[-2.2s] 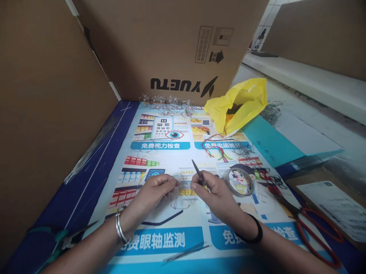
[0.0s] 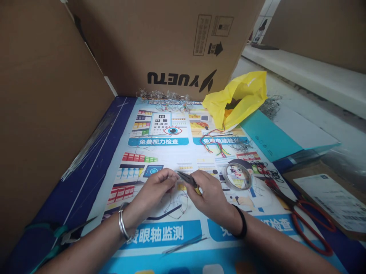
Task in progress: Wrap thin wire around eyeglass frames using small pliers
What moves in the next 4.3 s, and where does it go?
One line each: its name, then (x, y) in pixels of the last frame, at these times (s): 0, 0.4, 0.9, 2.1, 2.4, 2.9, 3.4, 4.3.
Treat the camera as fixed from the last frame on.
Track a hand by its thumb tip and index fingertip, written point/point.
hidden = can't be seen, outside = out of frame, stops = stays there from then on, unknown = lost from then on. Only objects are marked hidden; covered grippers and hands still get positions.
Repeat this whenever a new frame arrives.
small yellow-handled needle-nose pliers: (191, 180) (184, 187) (192, 179) (197, 176) (200, 175) (192, 183) stops
thin wire frame piece: (179, 194) (175, 197) (177, 195) (180, 187) stops
left hand: (177, 178)/(176, 184) (179, 179)/(178, 184) (179, 180)/(177, 185) (176, 183)/(173, 189) stops
right hand: (189, 183)/(192, 188) (188, 188)/(186, 190) (190, 182)/(193, 187) (203, 179)/(199, 175) (206, 176)/(202, 171) (201, 182)/(196, 178) (199, 184)/(194, 182) (199, 184)/(194, 183)

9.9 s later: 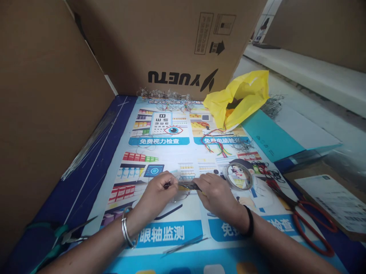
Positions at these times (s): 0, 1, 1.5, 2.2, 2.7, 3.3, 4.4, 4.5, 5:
small yellow-handled needle-nose pliers: (192, 185) (197, 180) (198, 180) (199, 179) (200, 179) (198, 180) (197, 181) (197, 181) (200, 179)
thin wire frame piece: (181, 189) (185, 191) (189, 195) (189, 196) (189, 196) (190, 196) (191, 196) (190, 195) (188, 192)
left hand: (176, 186)/(176, 191) (179, 182)/(176, 189) (184, 187)/(180, 189) (181, 184)/(180, 189) (180, 187)/(182, 191) (182, 191)/(181, 199) (183, 193)/(183, 198) (182, 191)/(184, 196) (179, 179)/(178, 185)
right hand: (200, 186)/(194, 185) (194, 187)/(195, 189) (195, 186)/(196, 190) (194, 184)/(196, 189) (195, 186)/(197, 189) (195, 186)/(198, 191) (195, 187)/(197, 190) stops

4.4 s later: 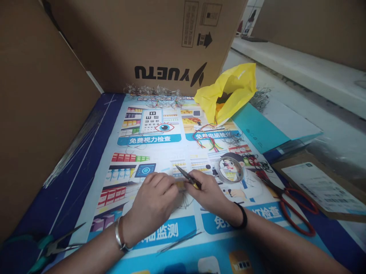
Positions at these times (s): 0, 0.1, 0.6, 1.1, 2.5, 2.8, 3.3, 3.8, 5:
small yellow-handled needle-nose pliers: (189, 177) (189, 177) (191, 175) (189, 178) (190, 180) (190, 179) (186, 177) (181, 172) (183, 172)
thin wire frame piece: (183, 193) (182, 193) (179, 190) (168, 187) (167, 188) (168, 187) (169, 185) (164, 178) (162, 180)
left hand: (175, 191)/(175, 196) (174, 189)/(175, 194) (169, 177)/(169, 184) (166, 176)/(168, 180) (166, 177)/(169, 181) (169, 178)/(168, 176) (168, 175)/(170, 175) (163, 170)/(162, 175) (163, 173)/(161, 175)
right hand: (187, 183)/(189, 186) (188, 184)/(189, 186) (187, 182)/(191, 185) (194, 181)/(194, 180) (194, 183)/(195, 183) (193, 184)/(194, 183) (189, 181)/(191, 181) (183, 177)/(185, 178) (185, 177)/(186, 178)

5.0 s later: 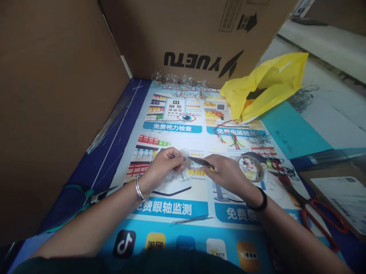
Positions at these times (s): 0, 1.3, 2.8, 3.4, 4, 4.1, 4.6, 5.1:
small yellow-handled needle-nose pliers: (202, 162) (197, 149) (200, 152) (198, 158) (199, 159) (199, 159) (203, 146) (192, 152)
thin wire frame piece: (182, 165) (181, 155) (181, 157) (178, 166) (179, 166) (179, 166) (181, 157) (181, 163)
left hand: (185, 159)/(183, 160) (184, 148)/(182, 148) (184, 152)/(182, 150) (182, 159)/(181, 157) (183, 160)/(182, 158) (184, 160)/(182, 158) (185, 150)/(181, 150) (185, 152)/(181, 151)
right hand: (204, 166)/(204, 167) (202, 151)/(204, 152) (203, 154)/(206, 155) (202, 158)/(206, 161) (202, 159)/(207, 161) (202, 159)/(207, 160) (197, 154)/(202, 152) (188, 163)/(195, 155)

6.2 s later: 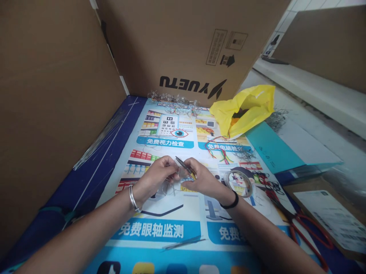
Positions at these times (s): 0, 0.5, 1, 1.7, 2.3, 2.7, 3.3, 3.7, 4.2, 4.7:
small yellow-handled needle-nose pliers: (186, 167) (193, 160) (195, 157) (197, 156) (195, 157) (187, 181) (163, 169) (155, 171) (181, 161) (183, 162)
thin wire frame piece: (174, 182) (178, 176) (179, 175) (180, 175) (175, 170) (167, 161) (158, 155) (156, 155) (166, 162) (169, 175)
left hand: (179, 169)/(176, 169) (181, 167)/(175, 168) (181, 167)/(176, 168) (181, 164)/(179, 169) (174, 156)/(172, 162) (165, 147)/(162, 152) (156, 139)/(153, 146) (153, 138)/(151, 144) (163, 149)/(160, 155) (172, 162)/(169, 168)
right hand: (184, 183)/(185, 171) (187, 169)/(189, 167) (190, 166)/(191, 165) (193, 164)/(193, 165) (191, 165)/(192, 167) (190, 187)/(193, 184) (168, 175)/(169, 174) (165, 172)/(163, 174) (189, 164)/(188, 165) (191, 165)/(190, 165)

